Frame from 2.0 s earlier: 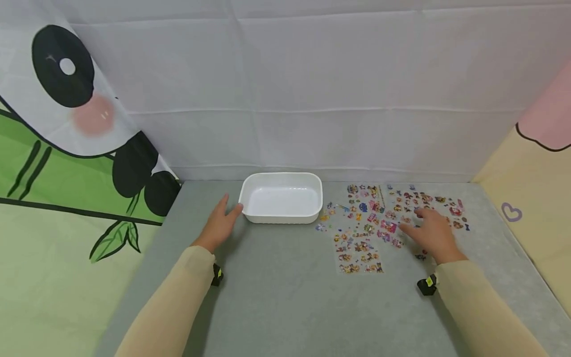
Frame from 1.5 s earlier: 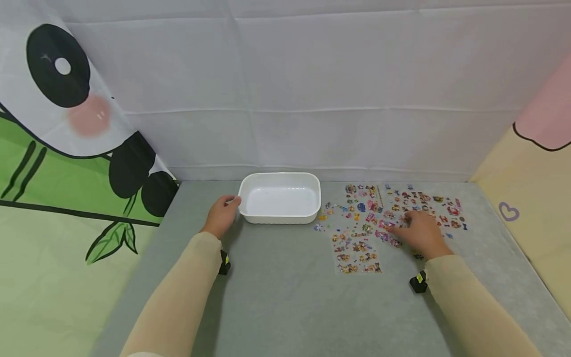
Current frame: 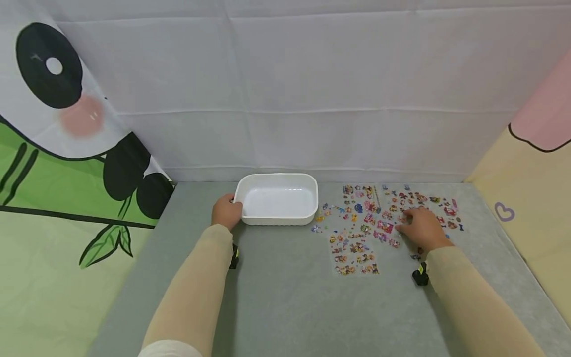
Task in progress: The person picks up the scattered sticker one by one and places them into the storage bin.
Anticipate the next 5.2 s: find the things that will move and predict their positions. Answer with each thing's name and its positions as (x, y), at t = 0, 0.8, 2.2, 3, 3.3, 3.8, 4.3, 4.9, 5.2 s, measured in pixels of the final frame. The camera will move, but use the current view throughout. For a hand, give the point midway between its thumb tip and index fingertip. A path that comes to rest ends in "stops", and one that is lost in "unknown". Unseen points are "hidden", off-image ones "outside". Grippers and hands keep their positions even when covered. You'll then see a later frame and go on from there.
clear sheet of pink character stickers: (383, 226) (383, 225) (382, 223) (372, 226) (372, 218) (369, 204) (341, 199) (309, 191) (300, 189)
right hand: (391, 221) (390, 220) (390, 216) (386, 217) (386, 214) (379, 213) (349, 206) (317, 194) (307, 193)

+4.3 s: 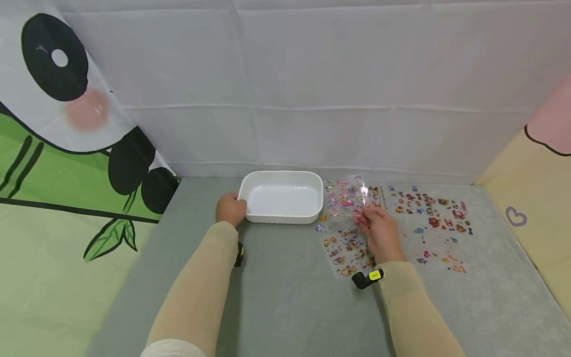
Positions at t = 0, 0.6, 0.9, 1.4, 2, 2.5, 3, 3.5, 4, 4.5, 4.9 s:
clear sheet of pink character stickers: (346, 198) (313, 190) (305, 188) (296, 189) (293, 197) (276, 201) stops
right hand: (354, 206) (322, 193) (312, 192) (301, 191) (295, 195) (298, 194) (311, 192) (343, 200) (346, 217) (347, 228) (346, 234)

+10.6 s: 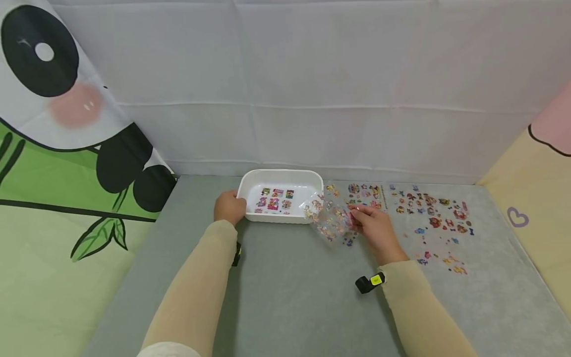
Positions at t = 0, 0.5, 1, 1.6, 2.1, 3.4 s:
clear sheet of orange character stickers: (329, 215) (315, 195) (305, 189) (300, 187) (293, 191) (274, 201)
right hand: (342, 209) (326, 198) (316, 190) (307, 183) (299, 189) (303, 195)

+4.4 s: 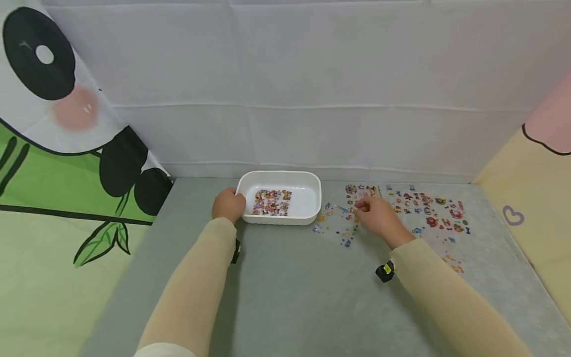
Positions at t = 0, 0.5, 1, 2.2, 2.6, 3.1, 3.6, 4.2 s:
right hand: (347, 208) (370, 225) (413, 228) (428, 237) (430, 239) stops

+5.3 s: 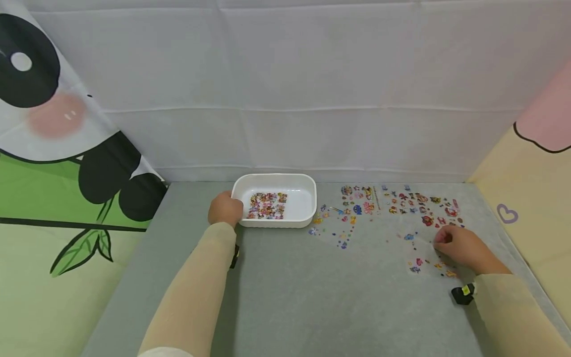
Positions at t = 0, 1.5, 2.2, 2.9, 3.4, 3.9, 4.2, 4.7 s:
clear sheet of sparse colorful stickers: (426, 254) (407, 248) (395, 242) (386, 221) (360, 211) (341, 206) (330, 201) (314, 190)
right hand: (426, 245) (412, 232) (403, 228) (399, 217) (377, 209) (356, 201) (344, 195) (325, 187)

